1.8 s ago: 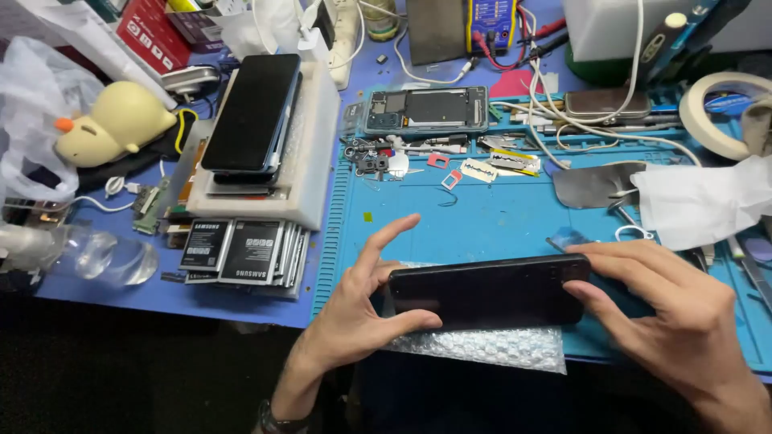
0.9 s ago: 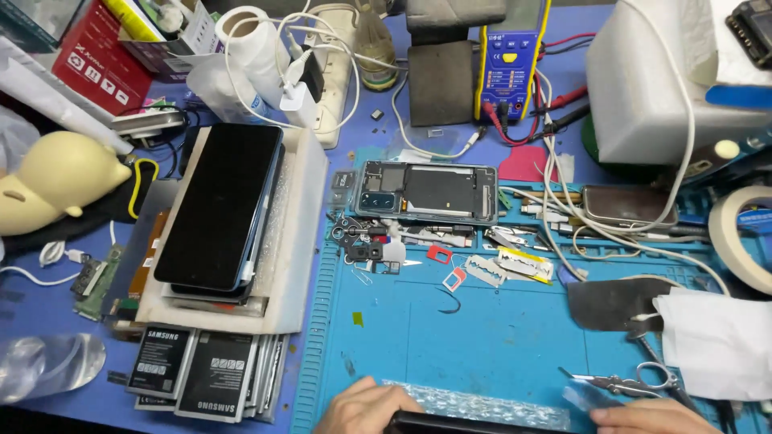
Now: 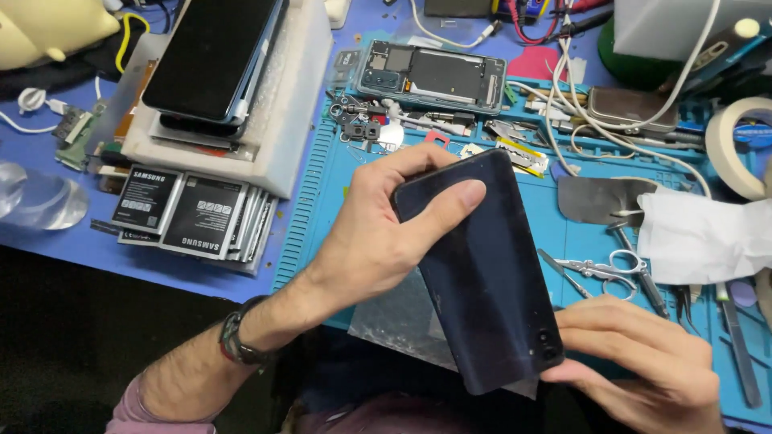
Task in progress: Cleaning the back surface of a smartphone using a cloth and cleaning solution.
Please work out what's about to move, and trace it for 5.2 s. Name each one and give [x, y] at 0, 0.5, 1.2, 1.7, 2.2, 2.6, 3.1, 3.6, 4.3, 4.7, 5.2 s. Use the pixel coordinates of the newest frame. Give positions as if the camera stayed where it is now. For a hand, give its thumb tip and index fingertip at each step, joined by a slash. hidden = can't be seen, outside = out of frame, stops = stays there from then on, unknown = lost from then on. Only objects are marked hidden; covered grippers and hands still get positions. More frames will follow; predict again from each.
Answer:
dark blue Samsung smartphone: [479, 272] [487, 283] [434, 314] [434, 318] [463, 374] [437, 337] [439, 321] stops
thin metal pry strip with blue tip: hidden hidden [541, 277] [571, 327] [571, 339] [571, 351] [529, 345] [522, 342] [504, 326] [521, 325] hidden
left hand: [477, 189]/[461, 205] [490, 188]/[484, 200] [443, 253]/[431, 225] [427, 374]/[441, 344] [492, 421]/[505, 400] [453, 330]/[458, 328] [449, 338]/[459, 323] [448, 330]/[455, 313] [448, 334]/[453, 315] [448, 332]/[451, 313] [446, 324]/[451, 313]
right hand: [537, 373]/[547, 339] [535, 392]/[554, 356] [546, 323]/[554, 280] [605, 355]/[589, 328] [586, 350]/[557, 315] [569, 365]/[570, 333] [532, 353]/[526, 326] [523, 343]/[518, 323] [506, 345]/[503, 308] [520, 334]/[519, 311] [539, 329]/[534, 320]

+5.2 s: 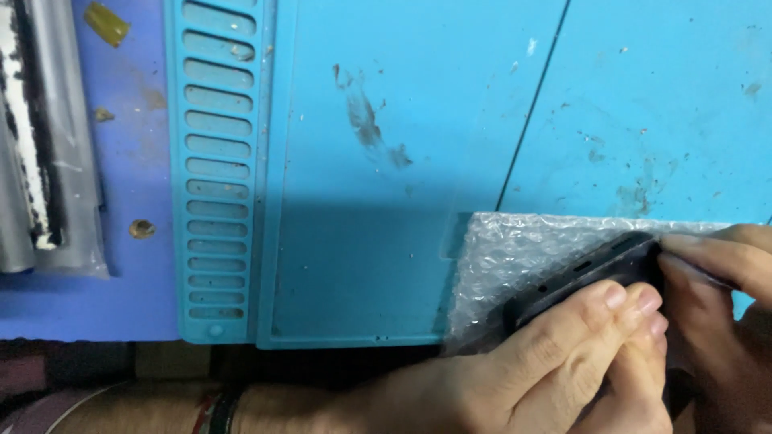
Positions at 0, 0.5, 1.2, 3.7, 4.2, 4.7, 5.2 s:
dark blue Samsung smartphone: [597, 307] [600, 313] [604, 322] [616, 366] [621, 377] stops
left hand: [645, 339]/[655, 313] [638, 324]/[658, 322] [658, 364]/[662, 334] [684, 371]/[678, 348] [688, 405]/[686, 347] [691, 361]/[689, 353] [693, 372]/[687, 361]
right hand: [674, 260]/[674, 248] [681, 242]/[676, 240] [672, 246]/[664, 246] [679, 252]/[671, 191] [669, 228]/[672, 248] [718, 266]/[732, 235] [685, 265]/[659, 243]

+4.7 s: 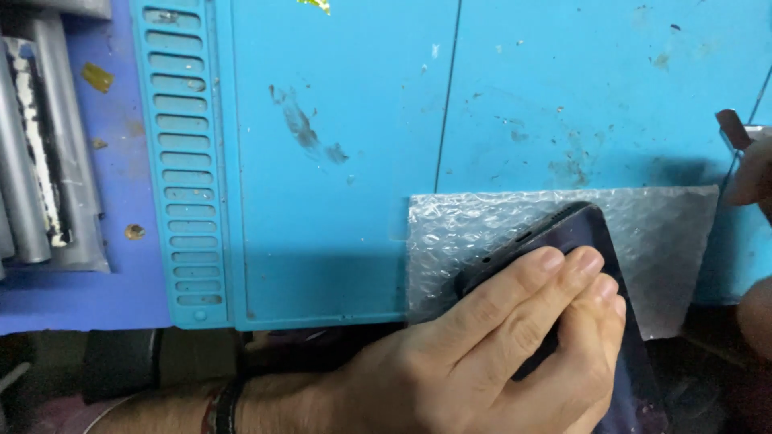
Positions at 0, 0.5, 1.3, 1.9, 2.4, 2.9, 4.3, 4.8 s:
dark blue Samsung smartphone: [561, 332] [561, 334] [547, 329] [548, 330] [544, 331] [573, 344] [577, 121] [507, 126]
bubble wrap sheet: [537, 223] [537, 223] [537, 223] [537, 223] [537, 223] [537, 223] [651, 223] hidden
thin metal pry strip with blue tip: hidden [715, 225] [627, 228] [619, 225] [615, 215] hidden [746, 195] [746, 195]
left hand: [619, 310]/[615, 303] [621, 321]/[616, 311] [598, 321]/[602, 299] [588, 327]/[601, 294] [589, 328]/[597, 301] [625, 333]/[628, 314] [671, 255]/outside unknown
right hand: [734, 245]/[743, 211] [660, 238]/[633, 219] [624, 235]/[616, 204] [618, 236]/[609, 202] [612, 220]/[597, 195] [691, 290]/[724, 328] unknown

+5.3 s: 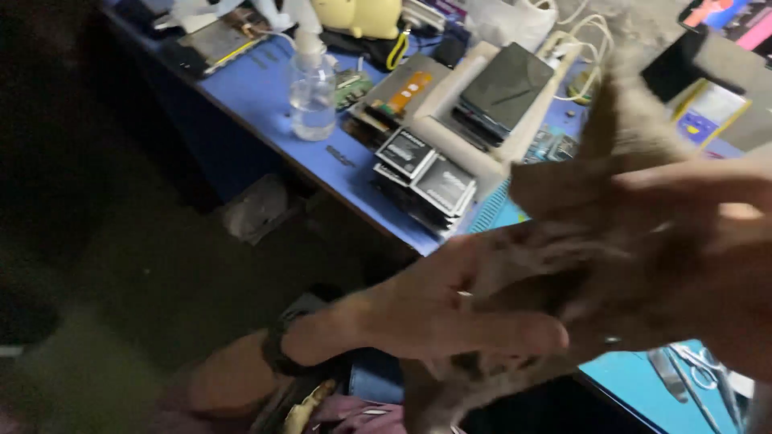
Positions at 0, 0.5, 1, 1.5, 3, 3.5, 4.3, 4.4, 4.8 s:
dark blue Samsung smartphone: [566, 278] [566, 278] [566, 278] [566, 278] [566, 278] [566, 278] [566, 278] [566, 278] [589, 289]
beige cleaning cloth: [579, 271] [260, 273] [205, 192] [199, 192] [186, 186] [278, 211] [685, 424] outside outside
clear spray bottle: [312, 90] [312, 90] [362, 210] [319, 253] hidden hidden [353, 117] stops
bubble wrap sheet: [630, 306] [630, 306] [630, 306] [630, 306] [630, 306] [630, 306] [630, 306] [630, 306] [632, 324]
left hand: [538, 335]/[594, 248] [236, 214]/[216, 247] [212, 218]/[204, 199] [204, 212]/[136, 154] [196, 206]/[132, 150] [264, 242]/[211, 172] [620, 433]/[616, 424] outside/[643, 418] [601, 328]/[634, 257]
right hand: [642, 271]/[571, 206] [283, 79]/[313, 30] [291, 182]/[286, 154] [241, 231]/[251, 216] unknown

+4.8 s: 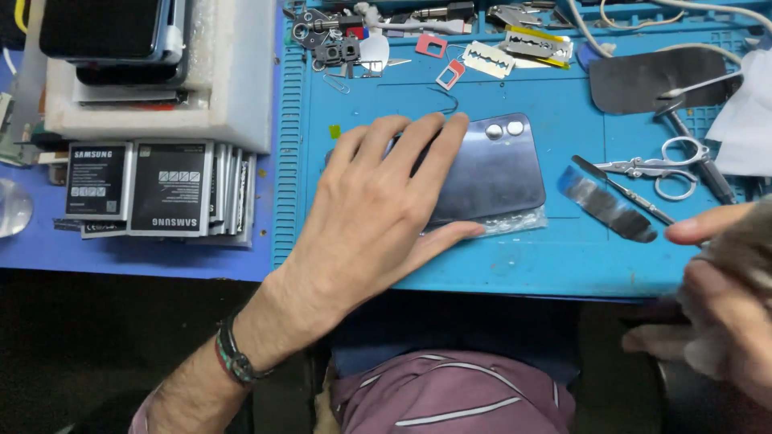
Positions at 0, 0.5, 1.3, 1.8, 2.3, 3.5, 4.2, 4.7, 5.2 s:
dark blue Samsung smartphone: [458, 175] [465, 232] [426, 226] [427, 232] [430, 237] [424, 232] stops
beige cleaning cloth: [736, 271] [659, 249] [640, 218] [556, 199] [576, 206] [562, 220] [581, 208] [587, 204] [567, 198]
bubble wrap sheet: [501, 222] [519, 178] [371, 285] stops
left hand: [480, 234]/[456, 122] [500, 272]/[498, 140] [499, 267]/[495, 246] [494, 267]/[491, 244] [499, 279]/[495, 247] [490, 266]/[485, 245] stops
right hand: [638, 260]/[630, 225] [655, 256]/[630, 210] [634, 257]/[603, 209] [556, 218]/[527, 201] [566, 287]/[568, 212] [572, 301]/[576, 230] [578, 286]/[558, 205] [585, 284]/[561, 198] [571, 240]/[546, 195]

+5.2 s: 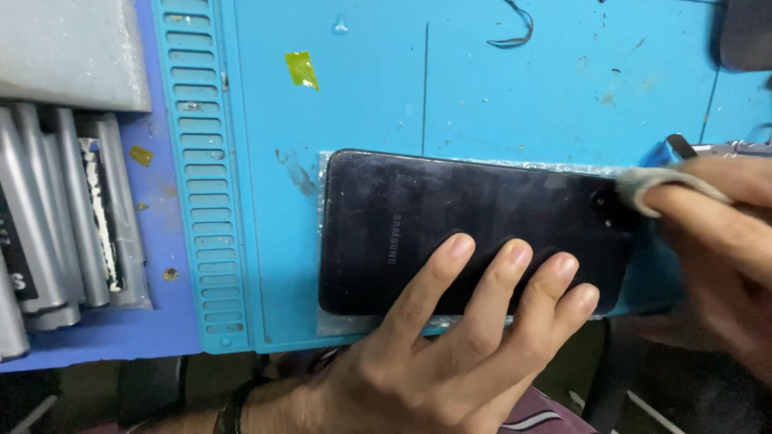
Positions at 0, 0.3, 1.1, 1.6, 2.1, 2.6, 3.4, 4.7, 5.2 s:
dark blue Samsung smartphone: [474, 237] [475, 237] [447, 237] [443, 234] [418, 233] [411, 232] [414, 220] stops
beige cleaning cloth: [663, 190] [651, 185] [558, 177] [545, 170] [409, 146] [373, 140] [452, 119] [371, 127] [384, 126]
left hand: [576, 310]/[595, 288] [577, 309]/[589, 284] [542, 348]/[570, 279] [504, 358]/[549, 280] [492, 350]/[530, 300] [476, 344]/[516, 306] [465, 350]/[498, 298] [461, 353]/[494, 323] [464, 354]/[499, 312]
right hand: [654, 247]/[634, 184] [635, 241]/[615, 186] [583, 284]/[583, 196] [580, 205]/[517, 182] [463, 205]/[404, 148] [426, 249]/[382, 167] [485, 156]/[453, 128] [403, 245]/[375, 166] [408, 230]/[391, 165]

